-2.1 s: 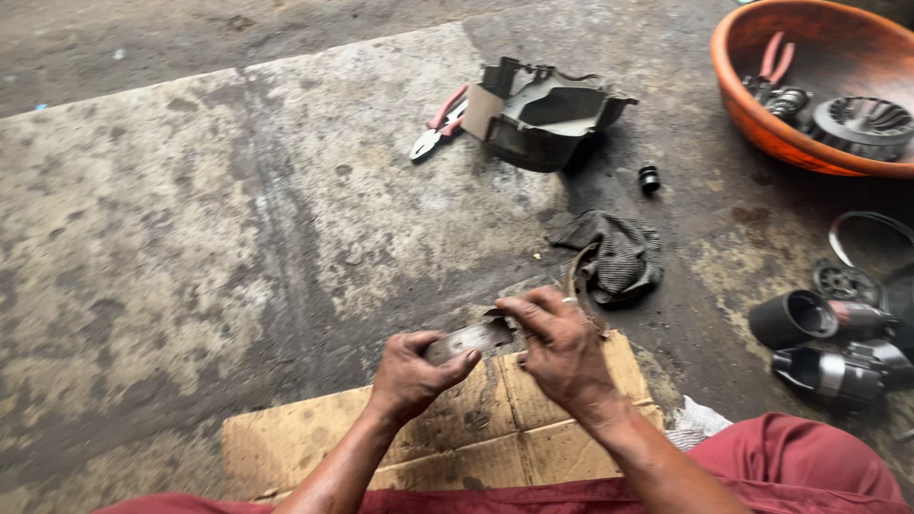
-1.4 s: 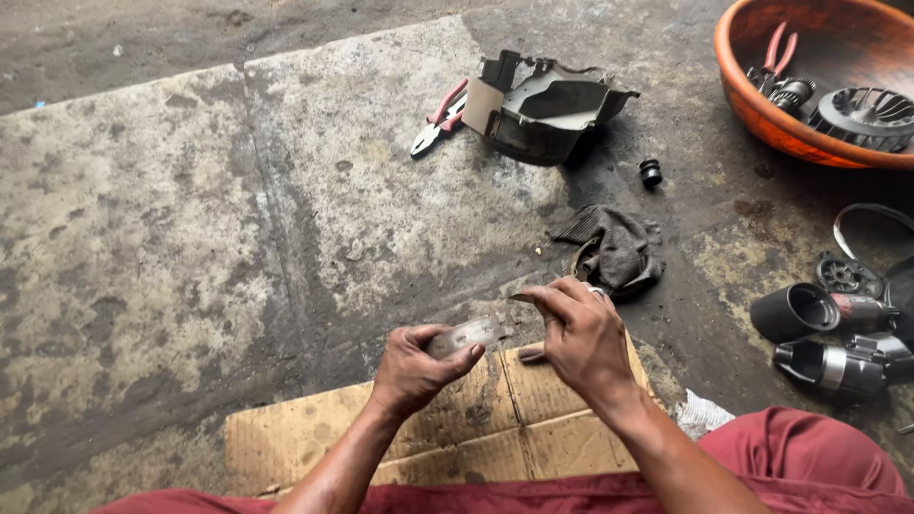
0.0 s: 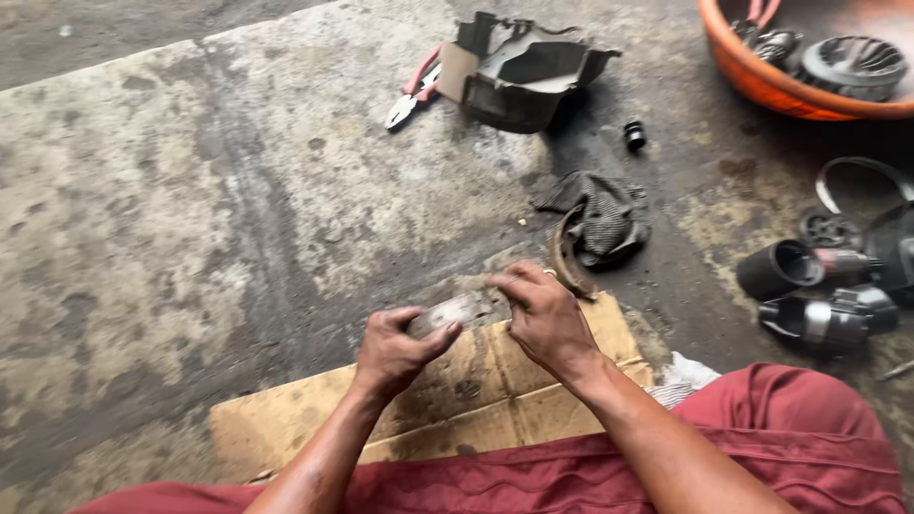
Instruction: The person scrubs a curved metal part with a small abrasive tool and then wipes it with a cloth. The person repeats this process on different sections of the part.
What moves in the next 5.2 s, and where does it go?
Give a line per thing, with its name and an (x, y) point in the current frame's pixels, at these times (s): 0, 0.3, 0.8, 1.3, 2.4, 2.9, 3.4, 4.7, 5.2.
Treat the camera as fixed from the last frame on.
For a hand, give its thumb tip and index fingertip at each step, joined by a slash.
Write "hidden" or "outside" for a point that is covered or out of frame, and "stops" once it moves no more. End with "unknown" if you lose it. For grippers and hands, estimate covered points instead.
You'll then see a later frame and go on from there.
curved metal brake shoe: (451, 313) (447, 313) (448, 316) (451, 322) (461, 324) stops
small piece of sandpaper: (496, 286) (491, 291) (498, 275) (464, 297) (490, 301) (487, 303) (488, 304) (479, 314) (487, 313)
left hand: (457, 331)/(446, 326) (454, 330)/(448, 322) (459, 329)/(450, 324) (475, 336)/(460, 314) (471, 339)/(458, 330) stops
right hand: (522, 299)/(493, 279) (519, 300)/(491, 286) (516, 286)/(501, 268) (485, 308)/(466, 287) (499, 301)/(500, 303) (502, 307)/(498, 309) (500, 304)/(503, 310) (491, 311)/(494, 312) (496, 306)/(501, 309)

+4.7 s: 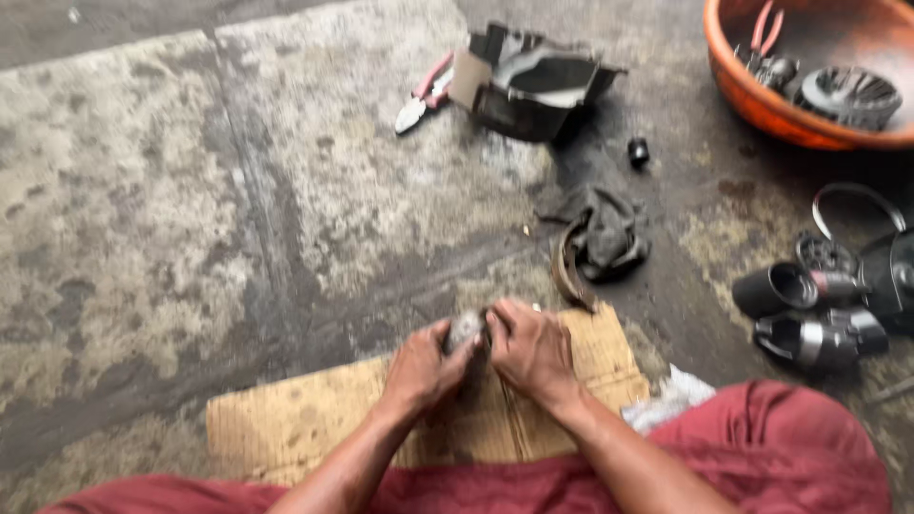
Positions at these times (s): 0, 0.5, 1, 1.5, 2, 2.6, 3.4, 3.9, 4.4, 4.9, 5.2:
curved metal brake shoe: (464, 328) (467, 329) (469, 323) (466, 333) (469, 327) (465, 338) (464, 339) (494, 318) (504, 320) (479, 312) (477, 312)
small piece of sandpaper: (487, 314) (495, 314) (495, 308) (489, 319) (492, 307) (480, 321) (510, 312) (530, 307) (542, 284) (523, 297) (515, 300)
left hand: (479, 336)/(462, 324) (477, 341)/(459, 332) (477, 341)/(464, 327) (477, 341)/(464, 327) (476, 344)/(466, 332) (477, 345)/(465, 335) (475, 344)/(463, 339) (471, 341)/(478, 305) (489, 374)/(484, 320) (482, 357)/(468, 343) (463, 338)/(456, 335)
right hand: (499, 312)/(501, 313) (504, 307)/(509, 310) (502, 311)/(507, 315) (495, 313)/(500, 315) (498, 310)/(503, 317) (488, 308)/(497, 325) (492, 313)/(482, 325) (510, 304)/(506, 310) (525, 289)/(522, 290) (534, 302)/(531, 299) (515, 307)/(513, 295)

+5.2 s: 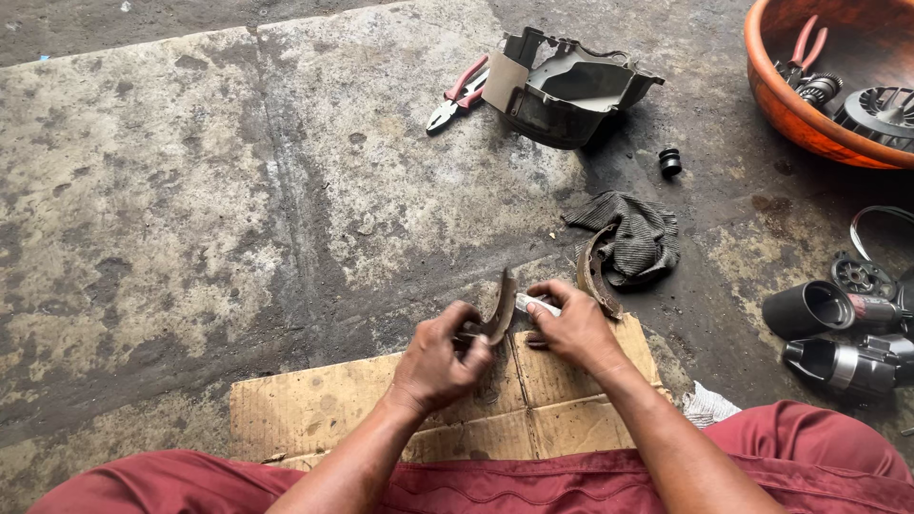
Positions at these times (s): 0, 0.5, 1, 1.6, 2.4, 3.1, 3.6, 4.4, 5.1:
small piece of sandpaper: (536, 304) (555, 302) (550, 301) (536, 316) (527, 311) (538, 295) (539, 296) (544, 295) (548, 294)
left hand: (483, 339)/(475, 336) (499, 335)/(487, 316) (508, 343)/(499, 336) (507, 348)/(494, 334) (510, 342)/(492, 334) (507, 343)/(488, 336) (505, 342)/(494, 332) (499, 339)/(486, 322) (500, 339)/(487, 326)
right hand: (535, 312)/(533, 299) (549, 301)/(547, 295) (539, 303)/(537, 299) (541, 322)/(540, 310) (538, 311)/(536, 319) (541, 296)/(537, 301) (540, 301)/(535, 293) stops

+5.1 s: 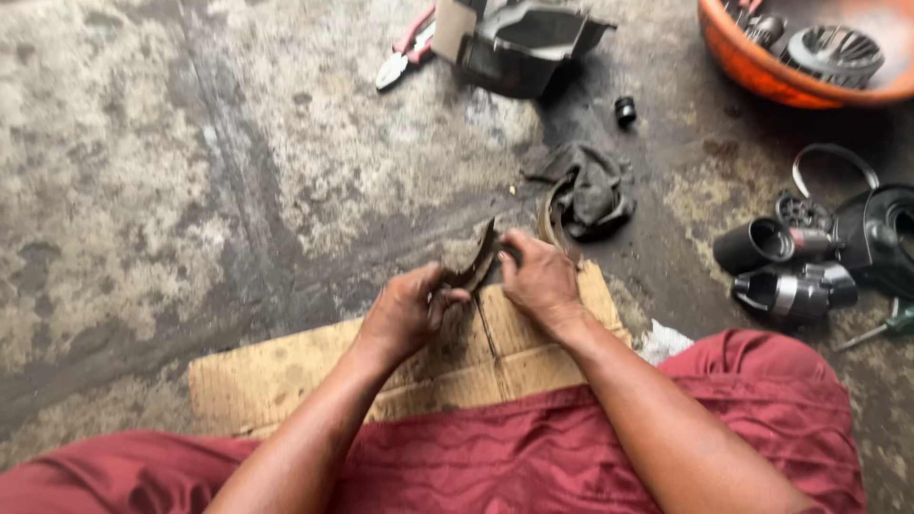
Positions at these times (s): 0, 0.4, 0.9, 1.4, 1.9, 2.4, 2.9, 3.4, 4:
small piece of sandpaper: (507, 251) (503, 274) (506, 263) (507, 250) (505, 258) (499, 261) (490, 276) (486, 270) (499, 250)
right hand: (499, 260)/(498, 246) (503, 269)/(497, 271) (503, 260)/(502, 265) (507, 259)/(505, 243) (504, 260)/(507, 267) (496, 266)/(508, 259) (496, 271)/(501, 277) (491, 272)/(495, 264) (496, 258)/(503, 253)

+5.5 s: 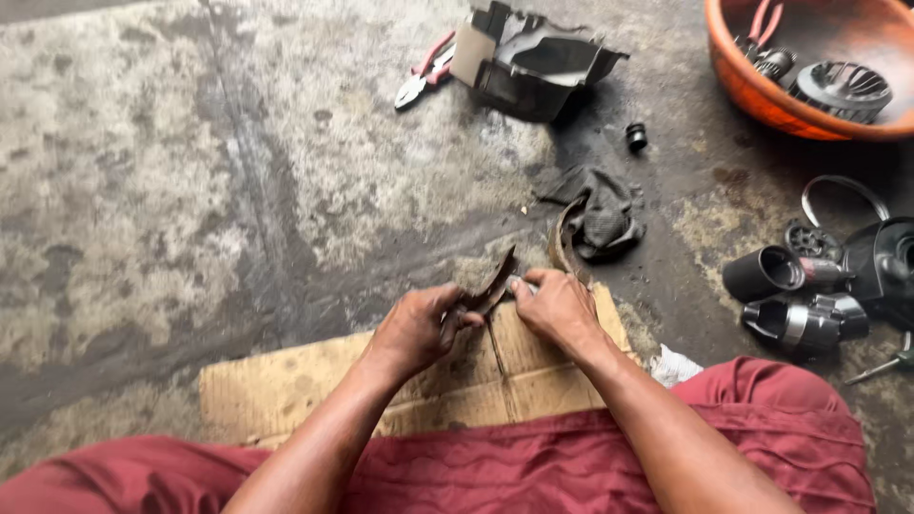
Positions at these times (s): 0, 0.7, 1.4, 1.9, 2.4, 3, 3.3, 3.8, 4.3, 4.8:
small piece of sandpaper: (518, 286) (525, 277) (521, 281) (511, 299) (506, 300) (511, 304) (507, 309) (525, 294) (519, 292) (507, 302)
right hand: (514, 284)/(519, 287) (515, 283)/(526, 285) (513, 286)/(523, 289) (514, 297)/(517, 301) (512, 301)/(518, 305) (521, 299)/(527, 314) (518, 306)/(522, 307) (518, 295)/(532, 299) (527, 296)/(533, 301) (512, 297)/(518, 299)

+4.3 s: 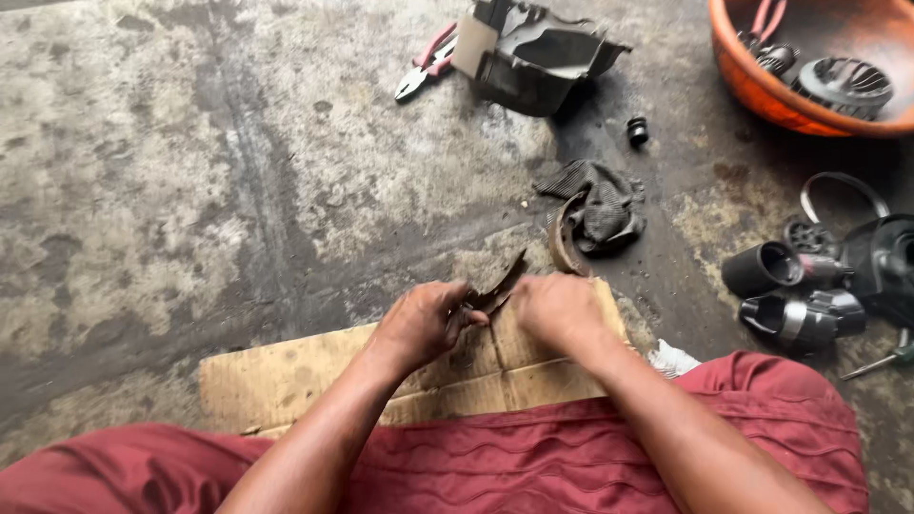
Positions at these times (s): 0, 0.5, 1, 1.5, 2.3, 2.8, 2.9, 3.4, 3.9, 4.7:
small piece of sandpaper: (514, 293) (502, 302) (511, 306) (565, 271) (508, 301) (523, 279) (521, 276) (519, 284) stops
left hand: (482, 318)/(468, 312) (480, 316)/(465, 308) (482, 317)/(461, 309) (471, 302)/(462, 302) (489, 307)/(457, 308) (486, 304)/(452, 308) (488, 303)/(453, 302) (483, 302)/(454, 301) (480, 303)/(451, 303) (482, 311)/(455, 302)
right hand: (522, 296)/(529, 301) (507, 297)/(513, 299) (517, 298)/(529, 317) (573, 269)/(577, 278) (512, 288)/(521, 287) (534, 273)/(540, 269) (528, 274)/(534, 272) (522, 283)/(532, 293) (543, 283)/(525, 275) (529, 298)/(512, 283)

